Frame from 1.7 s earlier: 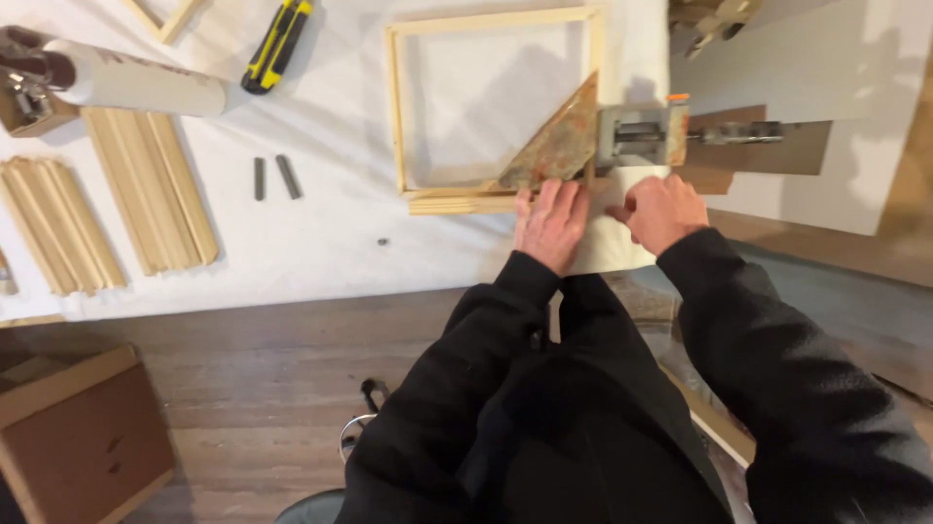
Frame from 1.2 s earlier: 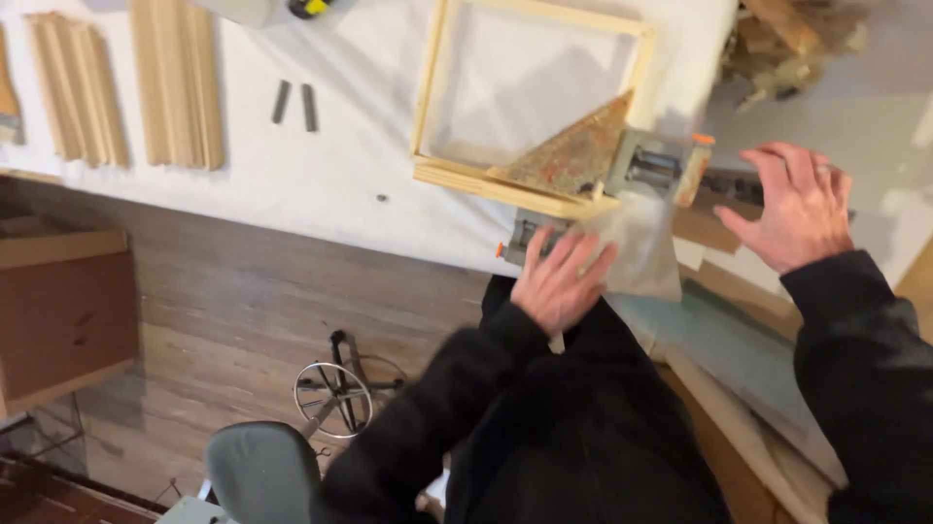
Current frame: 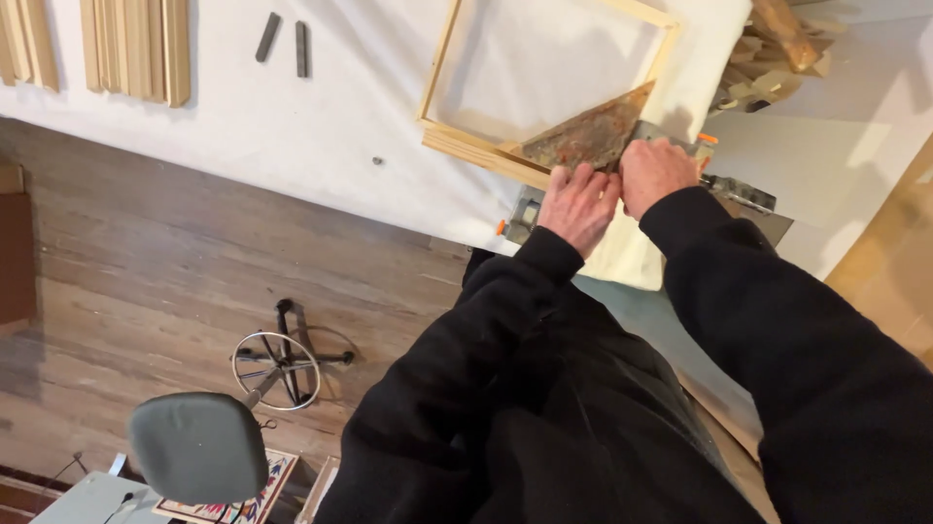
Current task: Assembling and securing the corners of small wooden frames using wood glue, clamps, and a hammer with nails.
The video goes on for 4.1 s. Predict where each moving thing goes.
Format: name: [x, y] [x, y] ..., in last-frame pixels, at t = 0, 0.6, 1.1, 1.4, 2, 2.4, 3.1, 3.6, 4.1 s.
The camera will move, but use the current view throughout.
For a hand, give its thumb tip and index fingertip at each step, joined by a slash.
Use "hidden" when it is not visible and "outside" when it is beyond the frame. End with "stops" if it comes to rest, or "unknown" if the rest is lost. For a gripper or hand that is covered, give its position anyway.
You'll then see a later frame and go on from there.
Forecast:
rectangular wooden frame: [551, 73] [549, 78] [526, 96] stops
small strip of brad nails: [378, 160] [378, 160] [378, 160] [378, 160] [378, 160] [365, 164] [413, 284] [421, 304] [428, 327]
left hand: [607, 197]/[611, 184] [609, 206]/[609, 198] [529, 298]/[507, 276] [536, 302]/[519, 316] [530, 300]/[512, 296] [364, 181]/[372, 163] [394, 292]/[404, 281] [397, 315]/[415, 306] [402, 335]/[419, 323]
right hand: [629, 186]/[631, 187] [631, 194]/[633, 195] [644, 215]/[662, 224] [735, 209]/[762, 198] [712, 195]/[733, 202] [699, 222]/[710, 215] [408, 308]/[393, 282] [418, 323]/[402, 298] [430, 336]/[419, 316]

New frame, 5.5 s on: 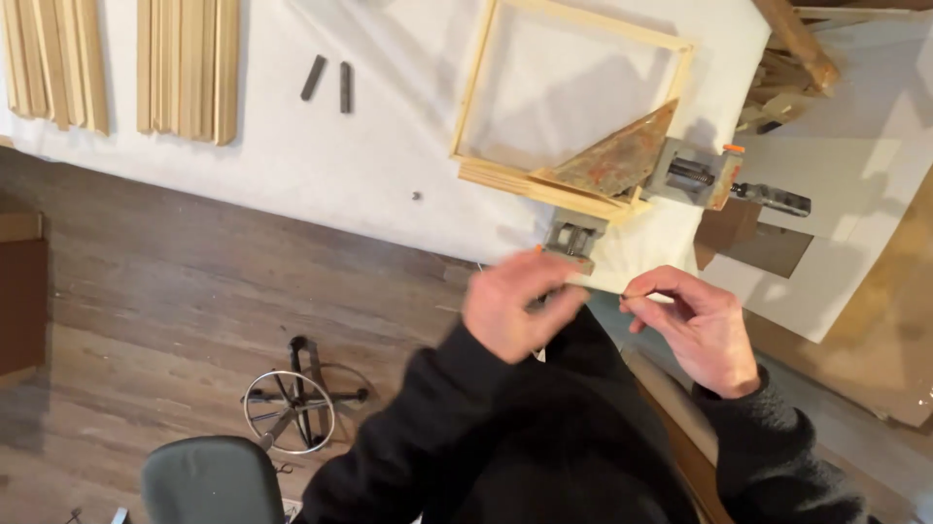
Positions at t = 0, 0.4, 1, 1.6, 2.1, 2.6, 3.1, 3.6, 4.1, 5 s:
hammer with wooden handle: [787, 32] [787, 32] [773, 146] [760, 244] [711, 278] [688, 277] [686, 273] [703, 276] [807, 342] [716, 284]
single small nail: [627, 297] [673, 286] [647, 191] [643, 196] [639, 199] [639, 200] [635, 197] [635, 198] hidden hidden
left hand: [568, 286]/[563, 261] [667, 290]/[671, 278] [639, 206]/[645, 196] [636, 211]/[641, 202] [631, 215]/[635, 205] [630, 217]/[632, 204] [627, 214]/[629, 205] [625, 212]/[627, 208] [638, 235]/[644, 165] [627, 215]/[651, 143]
right hand: [640, 299]/[635, 290] [684, 292]/[682, 275] unknown

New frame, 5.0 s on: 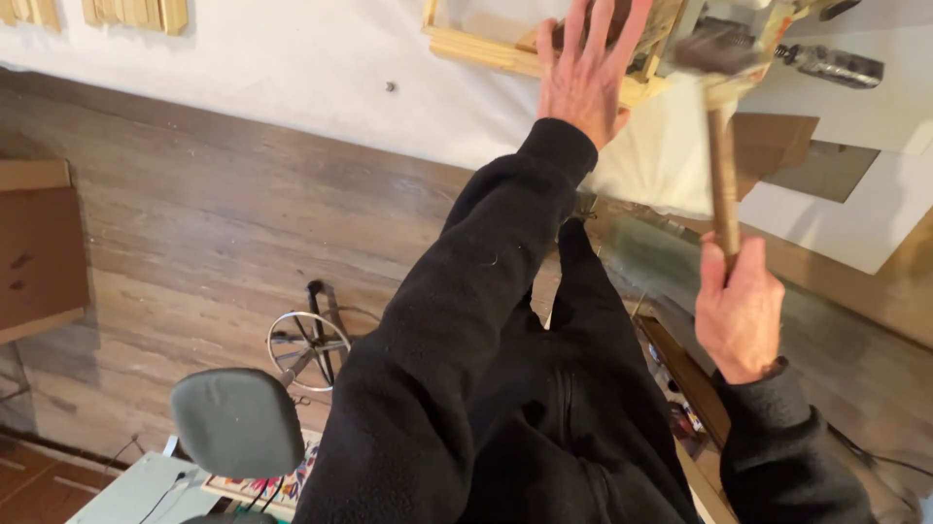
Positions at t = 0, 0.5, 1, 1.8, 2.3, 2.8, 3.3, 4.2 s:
hammer with wooden handle: [722, 160] [727, 158] [700, 158] [738, 160] [902, 32] outside outside outside
black clamp screw handle: [838, 65] [838, 65] [838, 65] [838, 65] [838, 65] [838, 65] [766, 85] [803, 94]
black clamp screw handle: hidden hidden hidden hidden hidden hidden [525, 228] [527, 250]
left hand: [620, 103]/outside [621, 100]/outside [613, 100]/outside [617, 105]/outside [619, 120]/[628, 7] [606, 138]/[622, 79] [561, 223]/[523, 231] [545, 249]/[525, 242]
right hand: [710, 244]/[714, 245] [709, 244]/[721, 242] [696, 236]/[706, 236] [713, 239]/[725, 239] [875, 152]/[863, 148] outside [745, 126]/[779, 129] [816, 70]/[790, 123]

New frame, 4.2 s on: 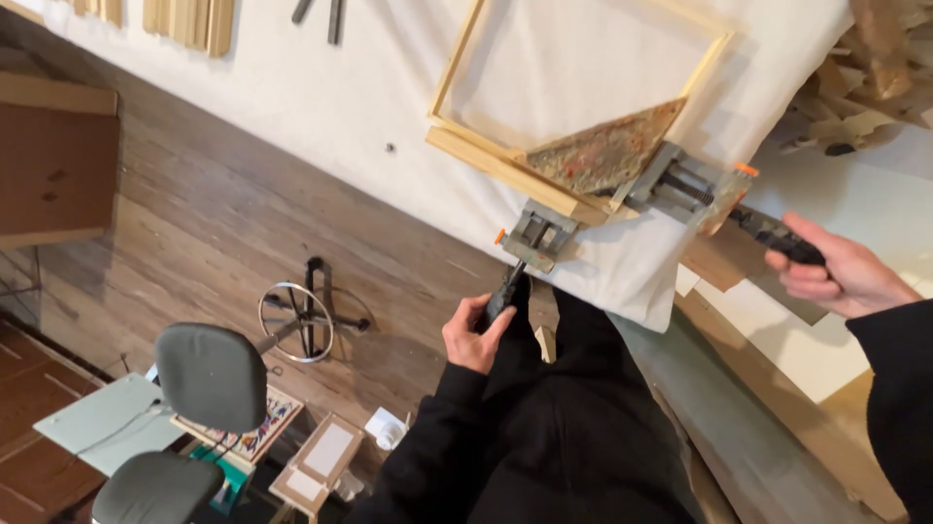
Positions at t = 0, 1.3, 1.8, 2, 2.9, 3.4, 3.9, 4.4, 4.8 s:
rectangular wooden frame: [580, 82] [580, 82] [580, 82] [580, 82] [577, 82] [571, 65] [432, 196] [376, 251] [384, 267]
paint-stained triangular block: [612, 148] [612, 148] [612, 148] [614, 136] [589, 87] stops
black clamp screw handle: [784, 240] [772, 236] [785, 224] [783, 227] [822, 259] stops
black clamp screw handle: [496, 307] [493, 314] hidden hidden [519, 327] stops
left hand: [509, 313]/[494, 301] [484, 291]/[500, 300] [578, 200]/[551, 123] [588, 190]/[579, 104] [553, 150]/[526, 144] [379, 64]/outside outside outside outside
right hand: [807, 219]/[771, 260] [768, 255]/[789, 259] [805, 244]/[832, 253] [802, 239]/[827, 249] [735, 23]/outside outside [219, 337]/[223, 257] outside outside

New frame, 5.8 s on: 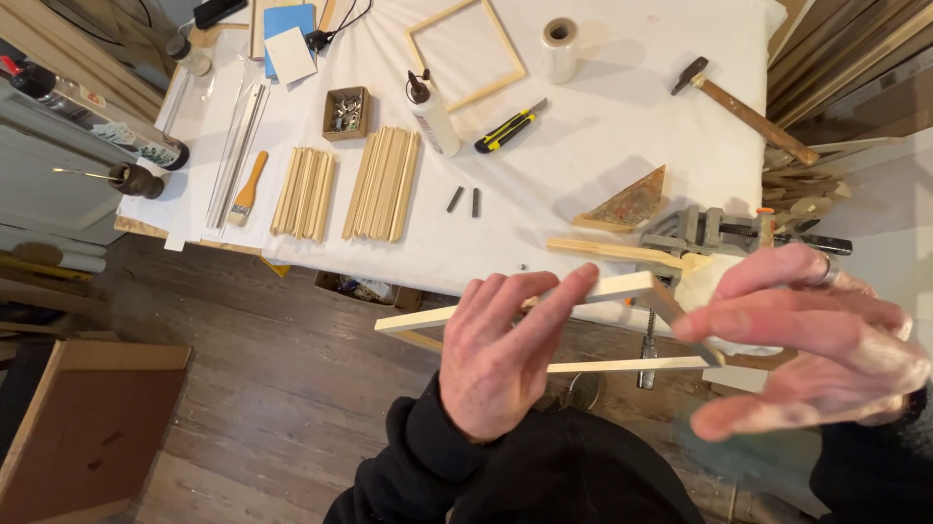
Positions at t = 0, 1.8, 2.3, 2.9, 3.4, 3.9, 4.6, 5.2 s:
rectangular wooden frame: [551, 323] hidden [455, 8] [486, 65] [474, 50] stops
yellow and black utility knife: [507, 130] [507, 130] [507, 130] [507, 130] [507, 130] [507, 130] [522, 124] [579, 171]
right hand: [701, 411]/[720, 346] [734, 291]/[739, 293] unknown

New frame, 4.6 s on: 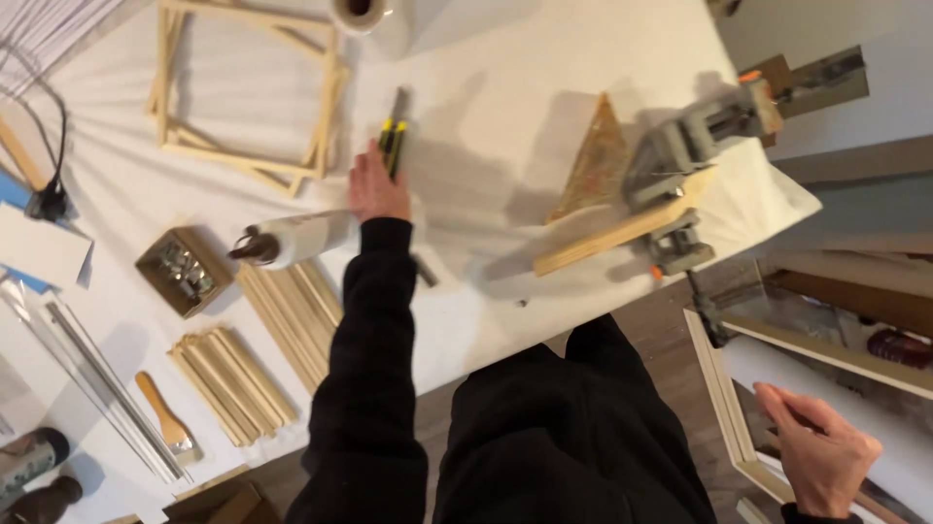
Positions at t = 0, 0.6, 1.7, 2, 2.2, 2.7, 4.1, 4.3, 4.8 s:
yellow and black utility knife: [392, 143] [541, 237] [845, 289] [790, 232] [785, 221] [773, 231] [787, 217] [794, 221] [784, 224]
left hand: [400, 173]/[368, 138] [568, 259]/[539, 209] [846, 301]/[794, 283] [673, 223]/[691, 186] [670, 221]/[684, 189] [662, 227]/[681, 190] stops
right hand: [770, 386]/[775, 396] [906, 352]/[894, 361] [807, 262]/[800, 225] [748, 214]/[747, 192] [741, 202]/[738, 181] [741, 217]/[724, 197] [744, 213]/[729, 191] [747, 206]/[738, 188] [737, 210]/[731, 192]

